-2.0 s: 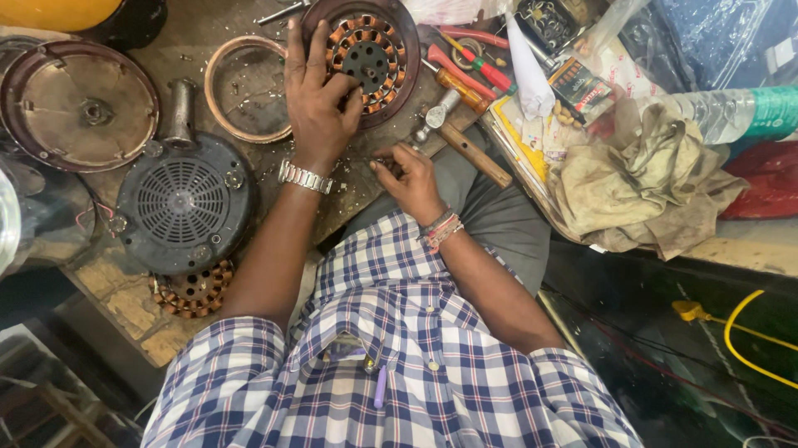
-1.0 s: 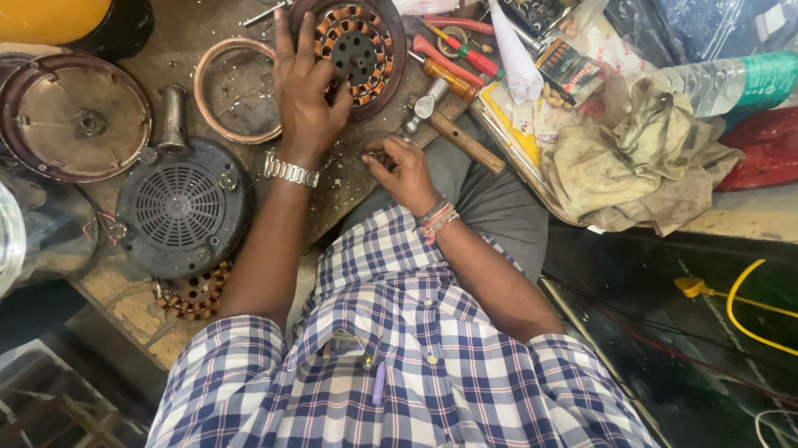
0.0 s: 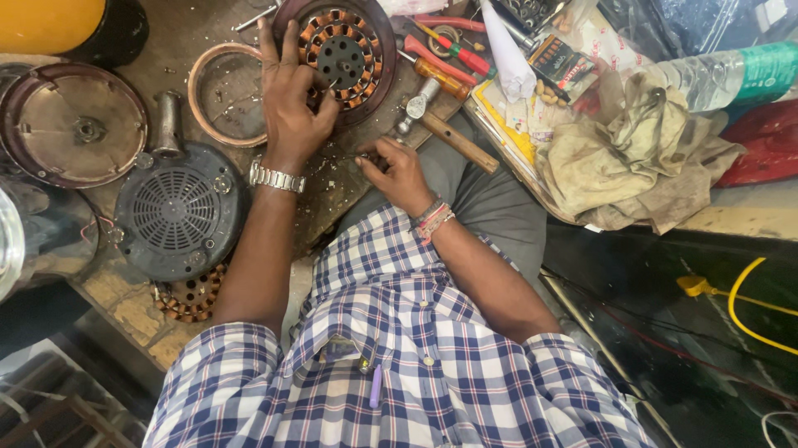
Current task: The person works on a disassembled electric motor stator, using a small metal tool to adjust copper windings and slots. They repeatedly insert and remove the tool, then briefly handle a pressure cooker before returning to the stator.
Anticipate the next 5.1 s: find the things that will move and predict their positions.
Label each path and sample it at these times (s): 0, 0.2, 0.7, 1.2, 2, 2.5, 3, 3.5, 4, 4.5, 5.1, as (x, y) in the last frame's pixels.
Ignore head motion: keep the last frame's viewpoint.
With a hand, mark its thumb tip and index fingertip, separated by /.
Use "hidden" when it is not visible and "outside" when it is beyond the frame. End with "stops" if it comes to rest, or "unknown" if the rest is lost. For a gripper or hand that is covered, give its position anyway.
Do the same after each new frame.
copper-wound motor stator: (340, 59) (340, 59) (340, 59) (341, 57) (340, 59) (338, 62) (336, 62) (333, 62) (317, 72) stops
small thin metal tool: (368, 156) (367, 156) (367, 156) (366, 156) (361, 159) (390, 107) (360, 80) (373, 82) (386, 111) (380, 137) (376, 155)
left hand: (326, 90)/(317, 88) (327, 91)/(316, 88) (328, 89)/(316, 85) (332, 86)/(322, 84) (328, 87)/(321, 82) (326, 92)/(318, 90) (324, 91)/(317, 90) (333, 97)/(319, 86) (361, 125)/(364, 108) (369, 129)/(380, 125) (363, 139)/(372, 133)
right hand: (360, 162)/(361, 151) (360, 162)/(362, 152) (359, 162)/(362, 151) (358, 162)/(361, 152) (356, 166)/(353, 152) (388, 112)/(391, 103) (363, 85)/(364, 75) (383, 89)/(386, 79) (397, 131)/(399, 113) (378, 154)/(386, 140) (375, 173)/(377, 162)

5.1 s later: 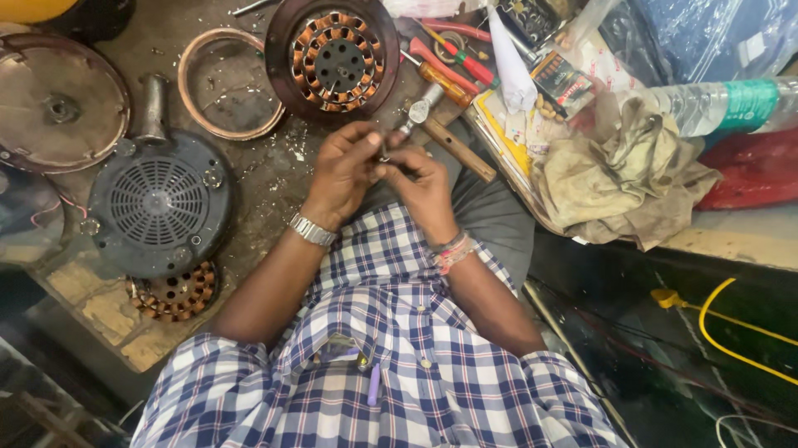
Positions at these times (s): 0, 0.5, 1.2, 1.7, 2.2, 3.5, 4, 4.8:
small thin metal tool: (383, 152) (362, 146) (364, 124) (369, 109) (369, 111) (369, 106) (370, 98) (377, 123)
screwdriver with red, green and yellow handle: (460, 57) (455, 53) (479, 120) (467, 200) (459, 204) (444, 204) (451, 201) (457, 48)
left hand: (372, 134)/(381, 129) (357, 143)/(360, 135) (354, 124)/(368, 114) (359, 112)/(372, 102) (363, 116)/(374, 108) (369, 101)/(374, 100) (364, 100)/(377, 86) (368, 124)/(377, 114)
right hand: (379, 170)/(383, 159) (460, 82)/(456, 68) (485, 141)/(488, 118) (470, 210)/(474, 191) (466, 214)/(465, 197) (449, 214)/(450, 195) (458, 216)/(458, 196) (469, 94)/(480, 60)

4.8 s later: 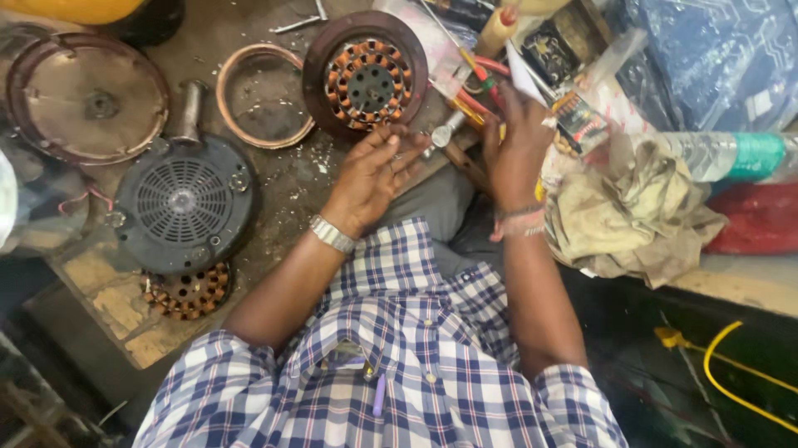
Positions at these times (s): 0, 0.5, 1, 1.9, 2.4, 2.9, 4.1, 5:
copper-wound motor stator: (369, 85) (369, 85) (369, 85) (382, 74) (375, 69) stops
small thin metal tool: (399, 139) (415, 163) (411, 172) (425, 104) (415, 96) (393, 96) (405, 91) (384, 91)
left hand: (390, 139)/(399, 130) (409, 161)/(414, 152) (391, 165)/(396, 166) (371, 109)/(361, 81) (366, 101)/(360, 93) stops
right hand: (488, 117)/(501, 87) (416, 176)/(413, 167) (415, 178)/(419, 163) (435, 117)/(439, 98) (418, 104)/(421, 91) (398, 103)/(400, 83) (411, 99)/(412, 85) (388, 97)/(389, 79)

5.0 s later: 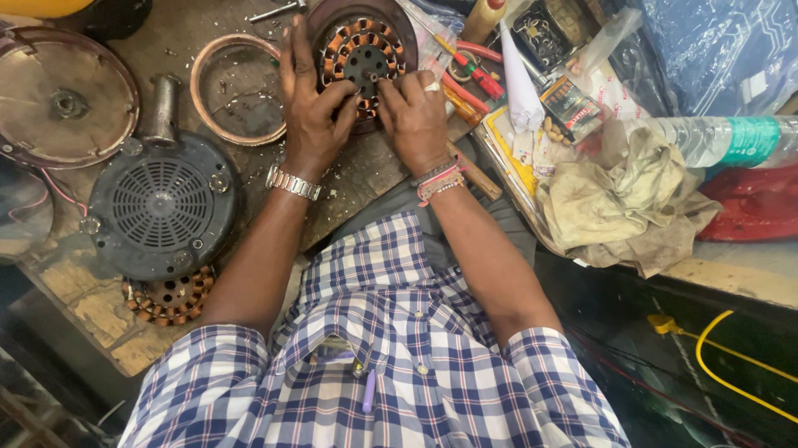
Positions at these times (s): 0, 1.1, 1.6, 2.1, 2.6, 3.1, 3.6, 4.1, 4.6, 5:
small thin metal tool: (377, 91) (377, 91) (373, 91) (377, 94) (370, 86) (372, 92) (373, 90) (395, 90) (393, 94) (378, 92)
right hand: (380, 97)/(381, 79) (380, 96)/(381, 79) (376, 96)/(378, 79) (384, 96)/(383, 85) (380, 101)/(374, 81) (376, 101)/(376, 84) (374, 96)/(378, 80) (400, 99)/(400, 82) (400, 100)/(400, 86) (385, 100)/(383, 83)

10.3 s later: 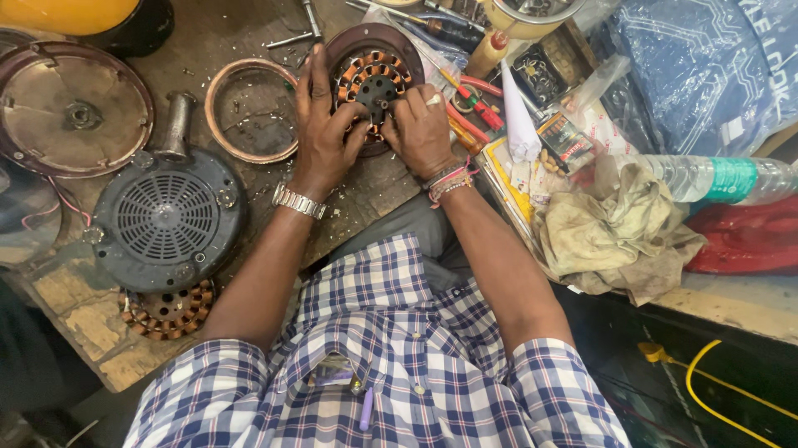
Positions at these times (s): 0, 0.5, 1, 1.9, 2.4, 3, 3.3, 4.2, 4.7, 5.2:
small thin metal tool: (385, 118) (392, 112) (399, 120) (419, 130) (416, 127) (404, 120) (392, 116) (387, 114) (388, 113) (399, 107)
right hand: (388, 119)/(395, 109) (396, 115)/(400, 106) (403, 125)/(403, 112) (427, 132)/(430, 126) (421, 133)/(426, 121) (407, 125)/(409, 111) (396, 124)/(398, 111) (392, 121)/(392, 107) (392, 120)/(395, 104) (399, 113)/(405, 104)

